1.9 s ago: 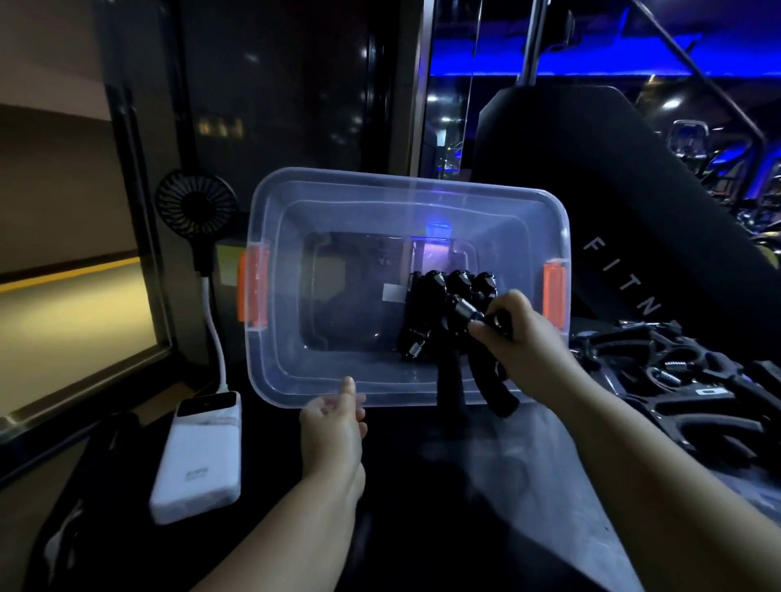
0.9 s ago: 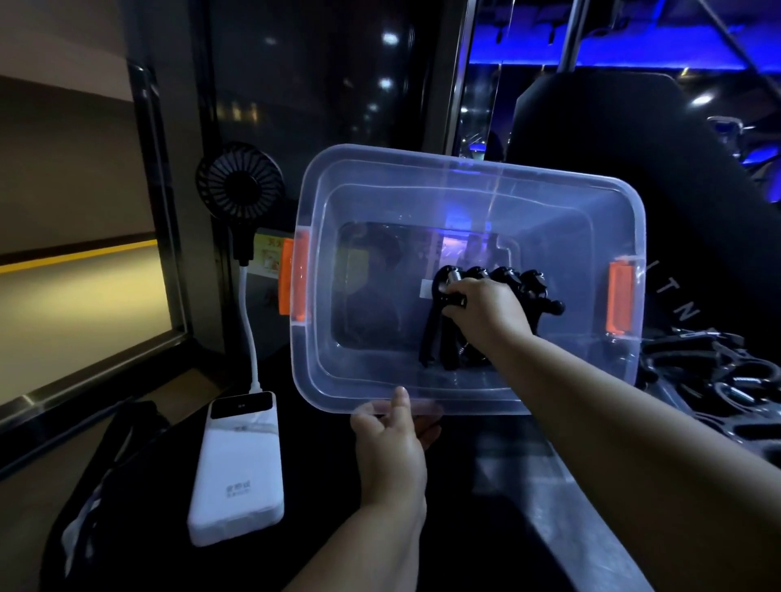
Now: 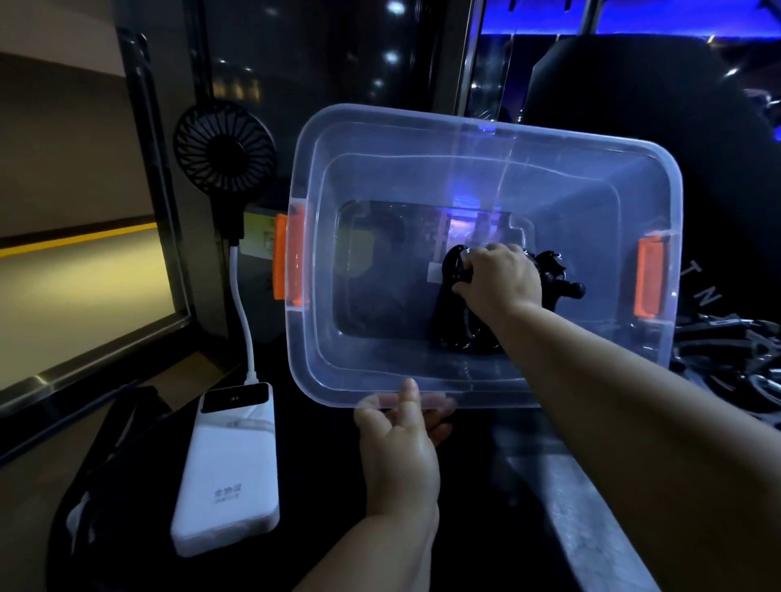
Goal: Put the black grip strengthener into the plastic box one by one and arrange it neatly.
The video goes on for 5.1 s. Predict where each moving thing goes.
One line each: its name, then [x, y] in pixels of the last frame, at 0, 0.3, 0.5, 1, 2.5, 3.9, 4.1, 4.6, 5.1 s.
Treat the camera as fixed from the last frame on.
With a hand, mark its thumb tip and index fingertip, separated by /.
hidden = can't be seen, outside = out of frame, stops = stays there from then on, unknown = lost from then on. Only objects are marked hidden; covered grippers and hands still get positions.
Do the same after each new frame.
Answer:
left hand: [402, 378]/[405, 388] [403, 380]/[405, 393] [401, 378]/[403, 391] [403, 376]/[405, 388] [405, 375]/[407, 382] [406, 377]/[415, 388] [406, 377]/[414, 386] [407, 378]/[419, 387] [409, 377]/[421, 387]
right hand: [456, 282]/[471, 263] [448, 295]/[455, 255] [445, 294]/[457, 253] [448, 288]/[472, 238] [728, 447]/[764, 401] [640, 524]/[620, 455] [681, 507]/[646, 427] outside/[666, 451] outside/[642, 447]

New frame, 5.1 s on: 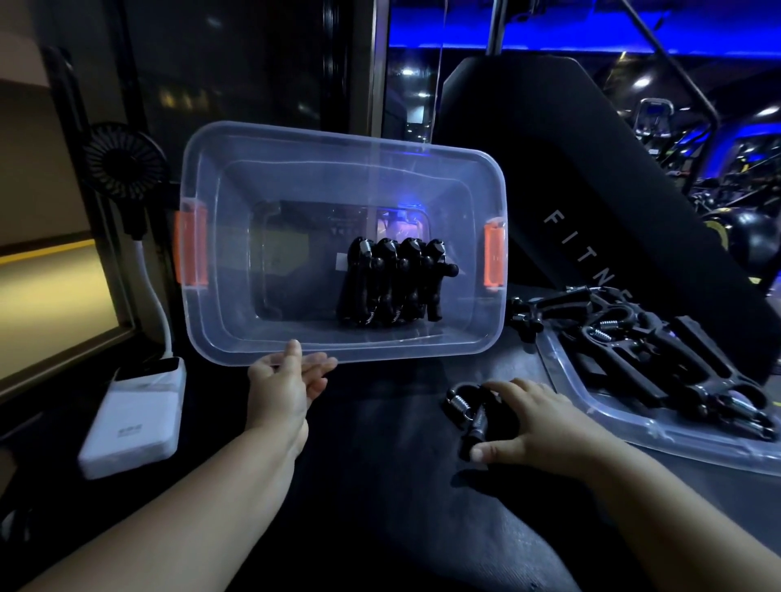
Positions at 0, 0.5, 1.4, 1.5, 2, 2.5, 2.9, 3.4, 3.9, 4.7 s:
black grip strengthener: [491, 417] [491, 425] [506, 382] [499, 372] [464, 359] [456, 357] [381, 276] [345, 287] stops
right hand: [476, 457]/[479, 379] [506, 473]/[519, 400] [528, 377]/[531, 360] [516, 362]/[522, 347] [467, 341]/[471, 292] [455, 395]/[452, 282] [383, 298]/[407, 211] [353, 303]/[358, 233] [344, 295]/[351, 241] [342, 290]/[351, 235]

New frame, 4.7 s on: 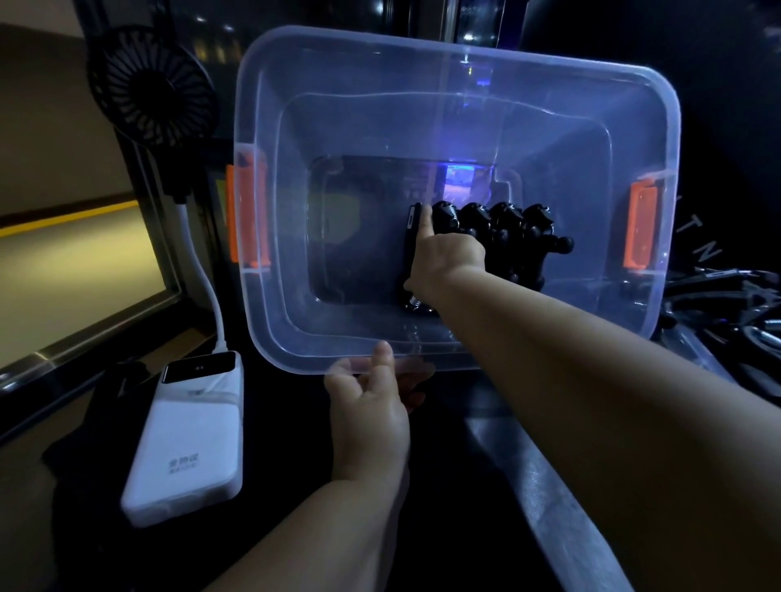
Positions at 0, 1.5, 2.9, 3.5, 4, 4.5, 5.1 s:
clear plastic box with orange latches: [449, 207] [434, 218] [435, 221] [432, 223] [437, 223] [439, 211] [434, 215]
black grip strengthener: hidden [713, 326] [652, 310] [633, 299] [637, 305] [667, 354] [696, 432]
left hand: [379, 340]/[383, 356] [378, 342]/[389, 347] [363, 336]/[383, 350] [358, 338]/[378, 352] [372, 337]/[396, 353] [381, 332]/[398, 346] [378, 335]/[386, 345]
right hand: [419, 268]/[434, 198] [667, 347]/[647, 356] [639, 266]/[634, 275] [616, 283]/[627, 290] [654, 276]/[657, 281] [708, 318]/[707, 319] [706, 378]/[696, 368]

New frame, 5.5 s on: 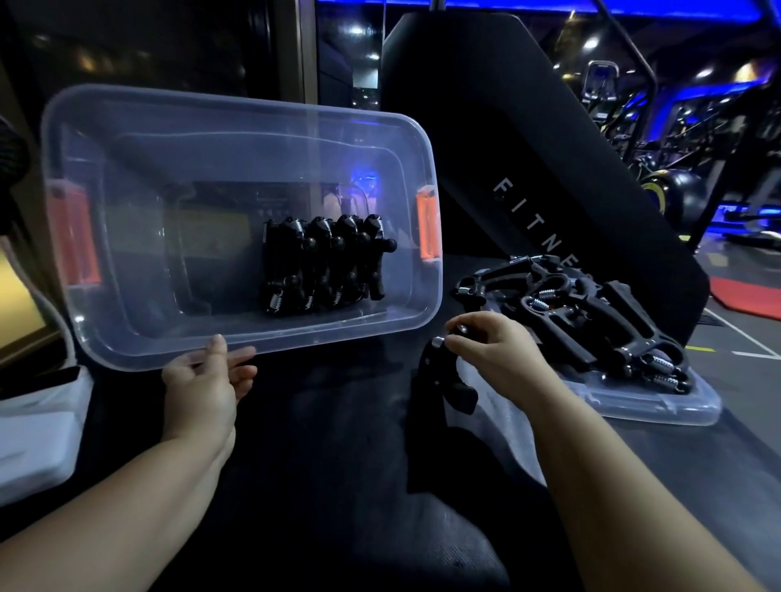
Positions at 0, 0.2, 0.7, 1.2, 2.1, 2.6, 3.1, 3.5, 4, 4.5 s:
black grip strengthener: [442, 388] [436, 401] [414, 413] [408, 412] [392, 395] [386, 393] [362, 377] [335, 365] [325, 362] [266, 274]
left hand: [214, 333]/[217, 341] [213, 334]/[221, 340] [212, 333]/[225, 343] [211, 334]/[223, 343] [215, 334]/[224, 348] [214, 333]/[220, 347] [213, 332]/[219, 350] [213, 332]/[220, 348] [207, 335]/[212, 347] [184, 338]/[215, 343]
right hand: [443, 337]/[443, 329] [440, 342]/[443, 335] [423, 350]/[434, 343] [418, 356]/[427, 351] [383, 374]/[403, 355] [376, 356]/[413, 369] [366, 347]/[365, 353] [325, 341]/[315, 314] [307, 348]/[312, 283] [270, 259]/[290, 202]

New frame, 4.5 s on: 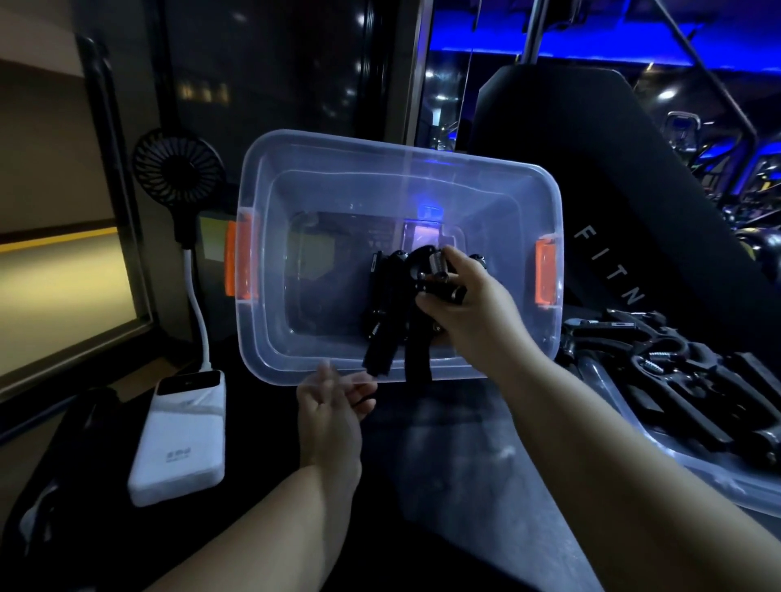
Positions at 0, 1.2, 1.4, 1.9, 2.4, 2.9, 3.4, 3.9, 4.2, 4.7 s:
black grip strengthener: [409, 308] [366, 293] stops
black grip strengthener: [665, 405] [665, 405] [665, 405] [665, 405] [665, 405] [665, 405] [665, 405] [668, 406] [666, 404] [642, 413]
right hand: [416, 295]/[436, 242] [364, 281]/[382, 265] [363, 278]/[381, 261] [368, 279]/[395, 249] [381, 280]/[405, 242] [472, 317]/[496, 290] [626, 386]/[651, 379] [650, 399]/[683, 399] [658, 402]/[670, 389] [641, 418]/[653, 394]

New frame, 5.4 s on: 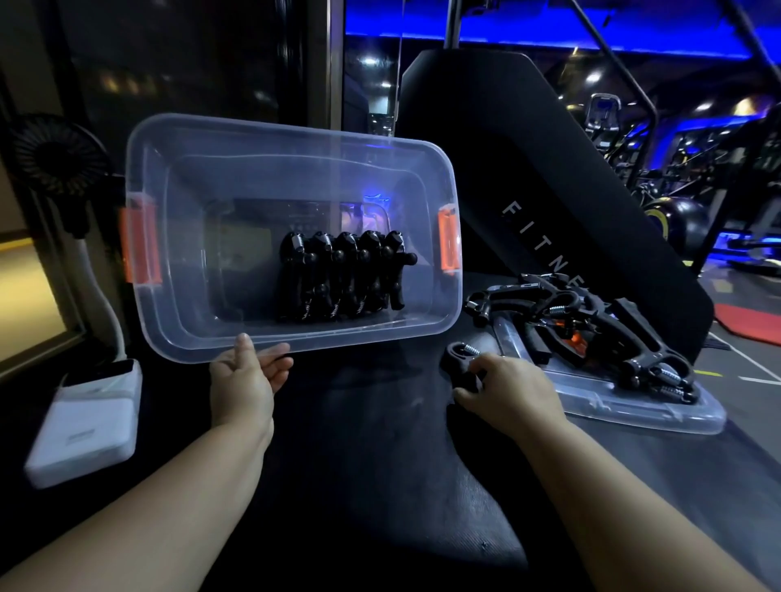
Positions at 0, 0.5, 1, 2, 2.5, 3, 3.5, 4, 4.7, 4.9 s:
black grip strengthener: [473, 373] [479, 381] [469, 382] [460, 351] [446, 350] [442, 347] [388, 292] [290, 266] [269, 274] [269, 274]
right hand: [457, 383]/[470, 373] [491, 379]/[493, 362] [487, 398]/[480, 371] [453, 316]/[473, 317] [453, 329]/[455, 285] [463, 392]/[449, 277] [399, 332]/[410, 230] [292, 298]/[314, 213] [275, 295]/[286, 228] [275, 293]/[293, 227]

